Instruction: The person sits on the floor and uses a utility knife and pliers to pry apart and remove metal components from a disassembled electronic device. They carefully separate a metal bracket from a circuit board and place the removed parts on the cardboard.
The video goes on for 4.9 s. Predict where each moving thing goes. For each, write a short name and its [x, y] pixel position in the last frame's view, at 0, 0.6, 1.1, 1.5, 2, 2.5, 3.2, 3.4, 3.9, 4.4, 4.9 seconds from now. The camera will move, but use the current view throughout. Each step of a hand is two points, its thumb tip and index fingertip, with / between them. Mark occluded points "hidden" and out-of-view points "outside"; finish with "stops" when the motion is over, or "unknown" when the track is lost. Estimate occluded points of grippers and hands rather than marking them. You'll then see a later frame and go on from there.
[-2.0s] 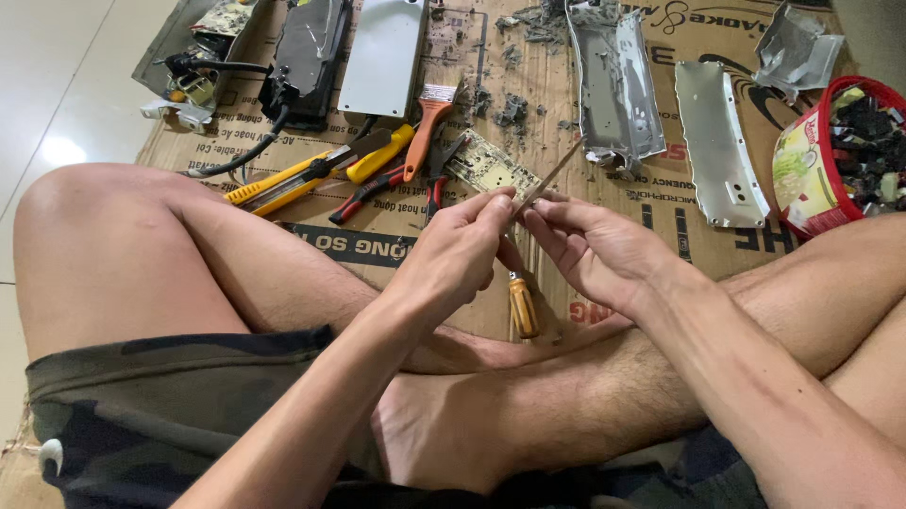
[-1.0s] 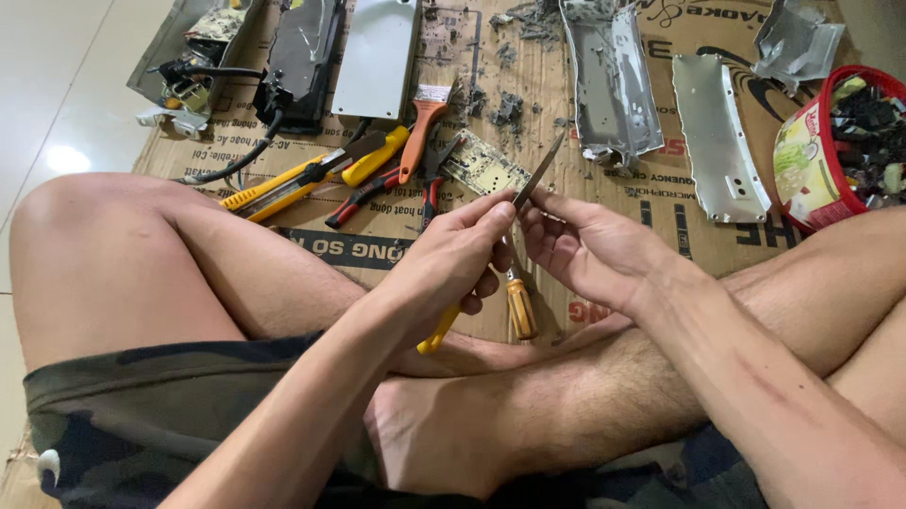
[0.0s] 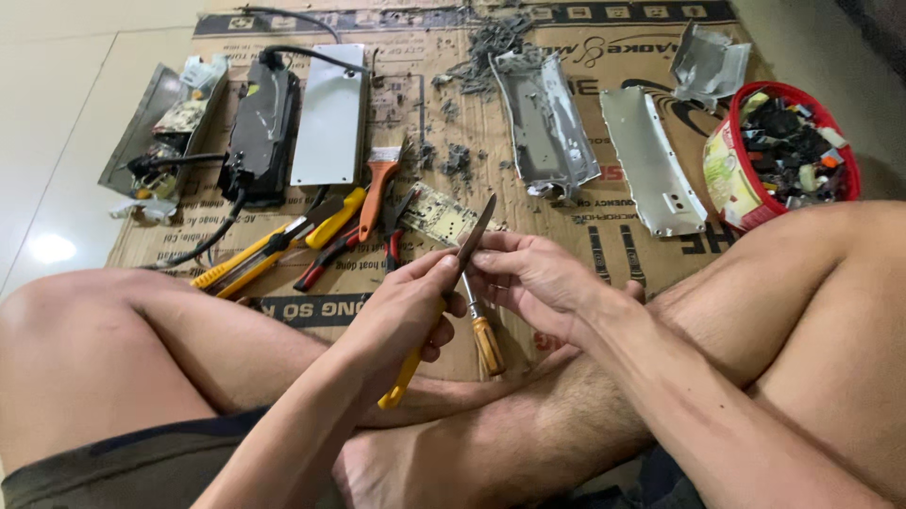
yellow-handled knife: [449, 283] [439, 297] [435, 296] [441, 292] [442, 292] [445, 294] [442, 297] [414, 281] [423, 269] stops
small dark electronic component: [470, 260] [462, 267] [461, 266] [464, 259] [468, 259] [468, 260] [465, 263] [464, 257] [462, 264] [461, 271] [453, 281]
left hand: [454, 256]/[470, 249] [442, 270]/[465, 271] [442, 264]/[465, 271] [449, 263]/[469, 265] [450, 259]/[470, 263] [457, 267]/[472, 258] [453, 270]/[465, 258] [453, 257]/[454, 254] [463, 271]/[460, 262] [457, 278]/[459, 279] [444, 288]/[446, 289]
right hand: [474, 260]/[467, 237] [463, 270]/[458, 249] [464, 266]/[454, 244] [469, 258]/[466, 242] [470, 249]/[465, 238] [471, 252]/[465, 241] [469, 253]/[462, 244] [472, 250]/[466, 244] [466, 257]/[462, 265] [458, 263]/[458, 275] [456, 269]/[456, 292]

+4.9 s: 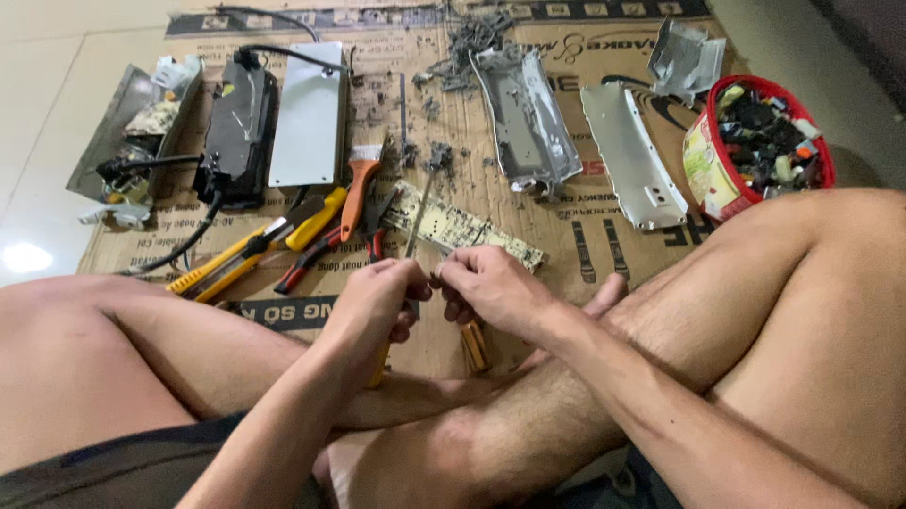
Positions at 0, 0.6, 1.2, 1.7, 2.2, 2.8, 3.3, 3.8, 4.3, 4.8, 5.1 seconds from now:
yellow-handled knife: [405, 269] [404, 260] [397, 275] [398, 282] [399, 282] [440, 277] [433, 273] [430, 279] [427, 279] stops
small dark electronic component: [435, 279] hidden hidden [452, 294] [439, 294] [450, 274] [445, 270] [442, 271] [442, 267] [437, 257] [437, 259]
left hand: [426, 286]/[429, 287] [432, 265]/[435, 281] [439, 280]/[436, 280] [453, 292]/[435, 291] [432, 298]/[432, 293] [440, 264]/[459, 265] [434, 259]/[459, 267] [432, 258]/[455, 268] [432, 252]/[452, 255] [426, 246]/[449, 256] [429, 245]/[451, 257]
right hand: [437, 266]/[438, 290] [446, 265]/[454, 303] [452, 277]/[455, 308] [447, 282]/[447, 303] [438, 289]/[441, 311] [451, 272]/[450, 291] [439, 271]/[433, 277] [435, 264]/[436, 277] [431, 265]/[437, 275] [432, 245]/[433, 262] [431, 249]/[435, 263]

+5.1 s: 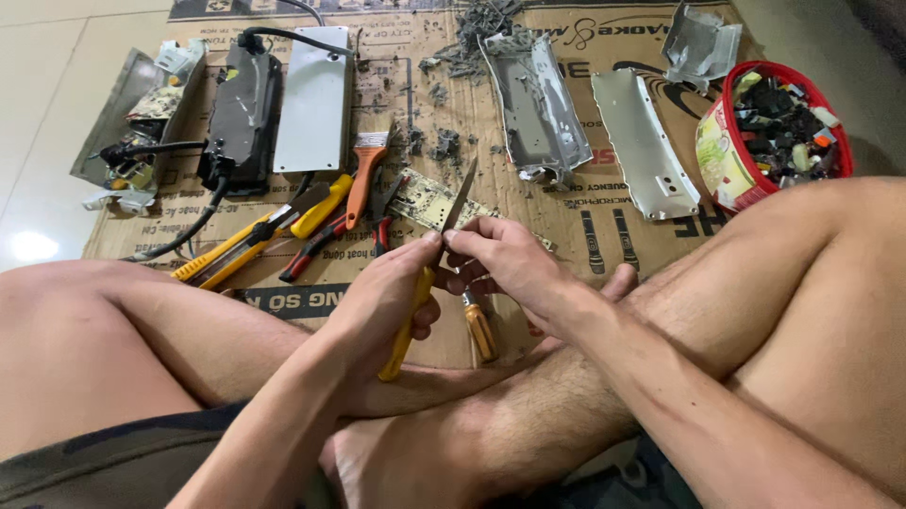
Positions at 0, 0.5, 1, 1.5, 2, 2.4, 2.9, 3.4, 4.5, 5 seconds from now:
yellow-handled knife: [429, 266] [429, 267] [435, 268] [441, 268] [435, 262] [436, 271] [439, 270] [440, 268] [414, 270] [421, 287]
small dark electronic component: [444, 245] [445, 245] [450, 243] [456, 243] [451, 244] [449, 253] [455, 250] [456, 249] [470, 238] [511, 236]
left hand: [437, 230]/[458, 243] [437, 234]/[458, 251] [443, 234]/[464, 253] [449, 235]/[469, 258] [442, 231]/[470, 252] [440, 243]/[466, 263] [451, 239]/[466, 264] [449, 240]/[463, 264] [431, 241]/[443, 258] [442, 255]/[453, 267]
right hand: [439, 235]/[442, 249] [436, 237]/[445, 246] [448, 238]/[453, 235] [447, 239]/[453, 229] [444, 236]/[440, 233] [443, 246]/[445, 248] [440, 243]/[452, 251] [440, 243]/[451, 247] [472, 238]/[472, 236] [516, 243]/[502, 241]

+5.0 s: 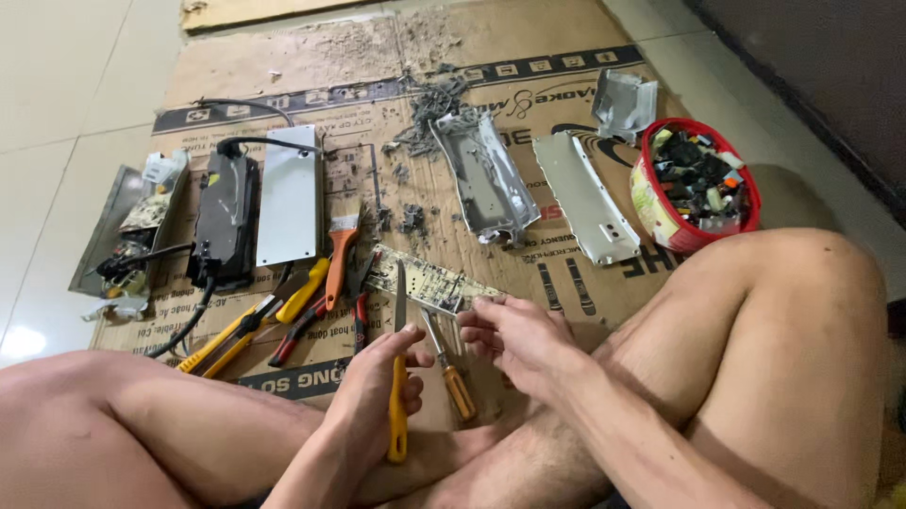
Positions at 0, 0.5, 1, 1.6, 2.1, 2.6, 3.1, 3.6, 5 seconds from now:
yellow-handled knife: [399, 356] [459, 316] [549, 319] [457, 324] [380, 329] [363, 324] [329, 311] [328, 271] [328, 271]
cream circuit board: [436, 284] [436, 284] [436, 284] [436, 284] [436, 284] [432, 277] [461, 277] [441, 277] [438, 286]
orange-handled screwdriver: [449, 368] [449, 368] [449, 368] [449, 368] [449, 368] [449, 368] [449, 368] [449, 368] [412, 350]
left hand: [414, 326]/[426, 335] [489, 279]/[499, 291] [585, 284]/[587, 306] [543, 294]/[535, 314] [395, 307]/[403, 313] [369, 325]/[352, 296] [332, 323]/[322, 287] [377, 365]/[368, 335] [422, 363]/[418, 373]
right hand: [477, 307]/[466, 306] [561, 226]/[556, 245] [682, 179]/[680, 171] [590, 195]/[572, 205] [468, 340]/[485, 291] [471, 309]/[463, 285] [504, 318]/[506, 286] [475, 309]/[475, 291] [470, 321]/[477, 312]

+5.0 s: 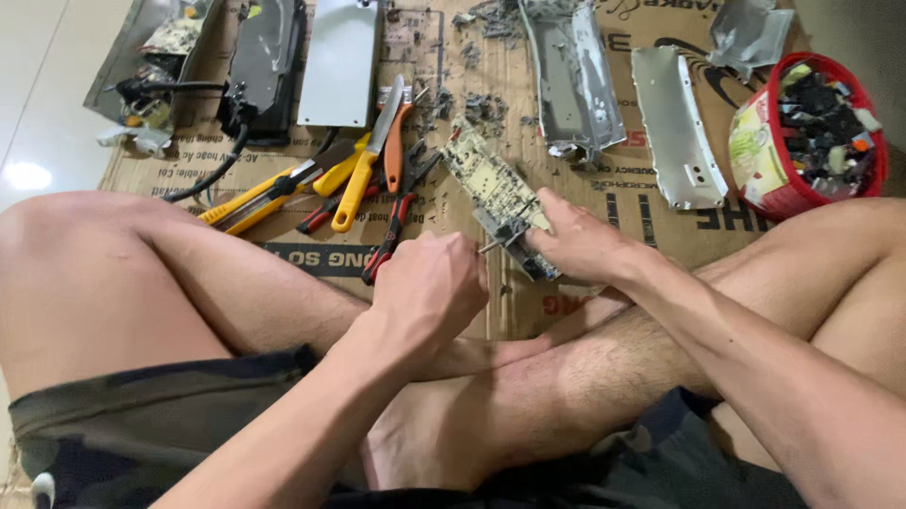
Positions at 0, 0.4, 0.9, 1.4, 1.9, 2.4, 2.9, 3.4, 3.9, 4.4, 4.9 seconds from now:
cream circuit board: [501, 194] [504, 201] [498, 198] [498, 197] [497, 198] [484, 202] [490, 202] [523, 144] [499, 199] [498, 198] [508, 199]
orange-handled screwdriver: [466, 254] hidden hidden hidden [475, 253] [459, 259] [445, 264] [443, 245] [456, 247] [460, 240] [463, 234]
small metal bracket: [498, 235] [496, 240] [494, 245] [495, 244] [494, 243] [483, 249] [483, 236] [503, 195] [492, 230] [502, 238] [511, 247]
left hand: [473, 271]/[461, 281] [476, 256]/[469, 275] [478, 245]/[479, 262] [477, 249]/[473, 257] [483, 260]/[493, 262] [459, 261]/[461, 268] [456, 263]/[471, 269] [453, 246]/[460, 233] [465, 254]/[467, 272] [496, 246]/[496, 255] [478, 228]/[477, 244]
right hand: [529, 239]/[534, 233] [516, 228]/[536, 241] [495, 229]/[528, 222] [495, 228]/[522, 217] [489, 227]/[522, 222] [506, 219]/[498, 208] [498, 198]/[517, 234] [538, 160]/[538, 191] [500, 241]/[521, 231] [510, 236]/[520, 231] [502, 222]/[519, 216]

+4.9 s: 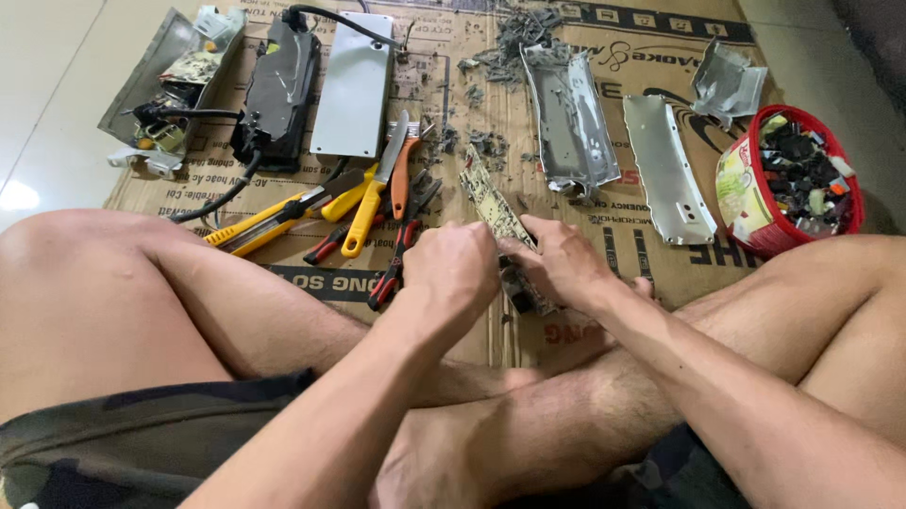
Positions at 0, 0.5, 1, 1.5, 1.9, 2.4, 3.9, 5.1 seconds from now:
yellow-handled knife: [378, 184] [378, 184] [378, 184] [378, 184] [378, 184] [378, 184] [378, 184] [377, 211]
cream circuit board: [507, 226] [514, 229] [502, 229] [512, 238] [514, 235] [538, 206] [522, 213] [522, 213]
orange-handled screwdriver: [465, 258] [468, 252] [467, 263] [466, 274] [456, 281] [437, 261] [487, 290] [431, 236]
small metal bracket: [510, 273] [501, 258] [500, 262] [499, 265] [498, 269] [504, 235] [498, 233] [504, 256]
left hand: [479, 253]/[476, 269] [475, 264]/[486, 264] [503, 247]/[487, 263] [480, 280]/[480, 293] [470, 283]/[481, 278] [465, 238]/[455, 232] [498, 320]/[472, 282] [388, 243]/[389, 214]
right hand: [501, 248]/[517, 243] [507, 231]/[528, 220] [501, 247]/[513, 261] [506, 228]/[532, 263] [516, 220]/[541, 264] [543, 193]/[551, 240] [522, 230]/[531, 231] [503, 255]/[505, 266]

